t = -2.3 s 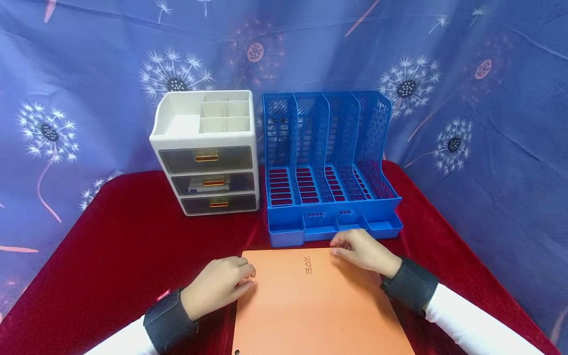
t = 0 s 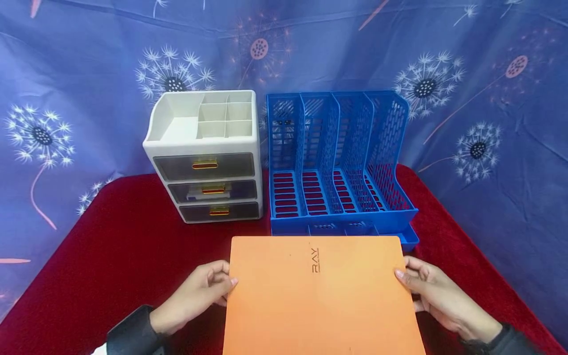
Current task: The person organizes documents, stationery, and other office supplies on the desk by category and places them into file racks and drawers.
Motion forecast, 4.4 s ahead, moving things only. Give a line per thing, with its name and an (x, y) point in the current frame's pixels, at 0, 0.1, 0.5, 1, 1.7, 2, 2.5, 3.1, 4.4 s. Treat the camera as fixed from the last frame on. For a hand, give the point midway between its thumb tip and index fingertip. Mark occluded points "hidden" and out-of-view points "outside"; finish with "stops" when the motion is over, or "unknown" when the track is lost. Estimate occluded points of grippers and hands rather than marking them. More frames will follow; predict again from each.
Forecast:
orange file folder: (320, 301) (320, 291) (305, 260) (303, 166) (245, 96) (237, 96) (217, 101) (251, 130) (303, 160)
left hand: (239, 286) (236, 274) (206, 227) (215, 223) (213, 179) (207, 175) (189, 168) (199, 168) (236, 205)

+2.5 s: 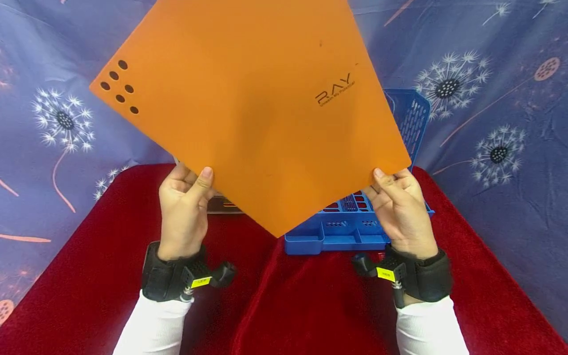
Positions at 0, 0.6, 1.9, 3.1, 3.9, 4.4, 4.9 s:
orange file folder: (259, 99) (287, 132) (307, 157) (250, 89) (279, 125) (285, 136) (289, 141)
left hand: (214, 162) (222, 163) (258, 201) (265, 152) (299, 169) (303, 176) (306, 179)
right hand: (384, 162) (372, 173) (398, 159) (392, 157) (386, 162) (379, 163) (373, 163)

